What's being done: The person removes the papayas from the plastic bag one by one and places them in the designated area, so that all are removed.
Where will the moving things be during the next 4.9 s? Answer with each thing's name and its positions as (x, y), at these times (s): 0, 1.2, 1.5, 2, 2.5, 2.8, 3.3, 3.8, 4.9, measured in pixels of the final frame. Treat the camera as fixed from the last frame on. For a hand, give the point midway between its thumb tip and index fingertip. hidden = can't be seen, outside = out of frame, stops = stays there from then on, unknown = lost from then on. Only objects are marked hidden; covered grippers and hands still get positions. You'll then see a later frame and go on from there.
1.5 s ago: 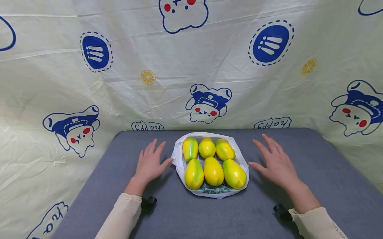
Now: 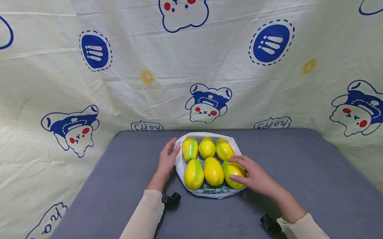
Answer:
yellow-green papaya: (234, 175) (235, 173) (235, 172) (245, 157) (257, 146) (259, 148) (260, 151) (261, 151) (264, 151)
right hand: (234, 168) (235, 174) (238, 171) (250, 155) (263, 144) (264, 144) (264, 146) (264, 146) (256, 141)

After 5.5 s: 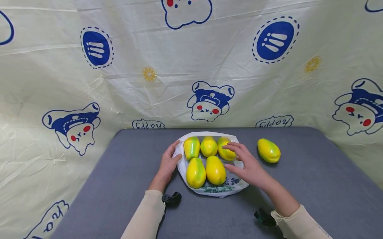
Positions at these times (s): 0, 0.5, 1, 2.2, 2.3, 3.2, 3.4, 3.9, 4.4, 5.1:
yellow papaya: (215, 170) (215, 170) (215, 170) (217, 169) (218, 167) (255, 140) (265, 139) (284, 139) (291, 145) (288, 153)
right hand: (229, 156) (220, 165) (217, 170) (223, 167) (225, 166) (263, 139) (273, 137) (291, 137) (296, 142) (293, 149)

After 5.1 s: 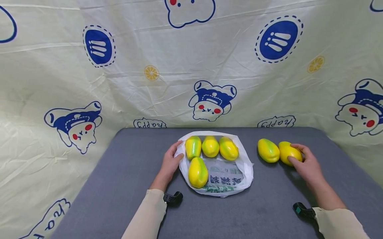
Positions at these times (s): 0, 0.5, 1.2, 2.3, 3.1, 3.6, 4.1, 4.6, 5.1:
right hand: (295, 149) (294, 149) (294, 140) (239, 155) (211, 166) (205, 168) (203, 171) stops

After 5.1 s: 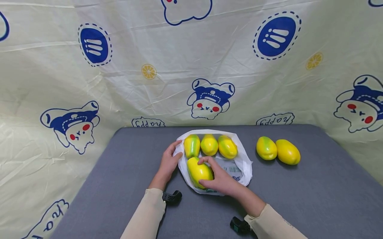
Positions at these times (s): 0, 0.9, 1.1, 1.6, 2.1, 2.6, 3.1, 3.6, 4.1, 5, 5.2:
yellow-green papaya: (200, 173) (216, 171) (220, 171) (233, 172) (250, 172) (267, 174) (279, 175) (284, 176) (286, 175) stops
right hand: (205, 170) (220, 169) (223, 169) (235, 171) (252, 171) (270, 170) (280, 171) (284, 171) (287, 170) (279, 160) (270, 155)

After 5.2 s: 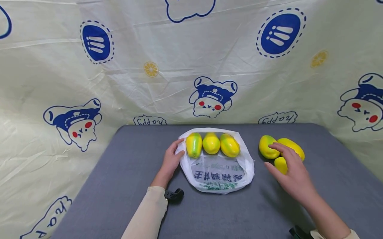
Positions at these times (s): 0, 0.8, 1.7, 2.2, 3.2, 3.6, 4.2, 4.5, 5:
left hand: (191, 144) (191, 145) (191, 144) (190, 141) (203, 139) stops
right hand: (273, 153) (251, 145) (250, 151) stops

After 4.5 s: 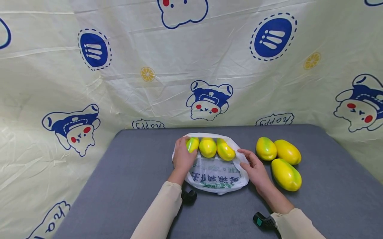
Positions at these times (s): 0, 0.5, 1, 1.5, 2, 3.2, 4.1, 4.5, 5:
yellow papaya with green stripe: (191, 147) (191, 145) (186, 141) (171, 136) (160, 142) (152, 148) (154, 151) stops
left hand: (200, 143) (198, 143) (193, 140) (178, 135) (167, 140) (159, 146) (168, 134) (192, 135) (210, 141)

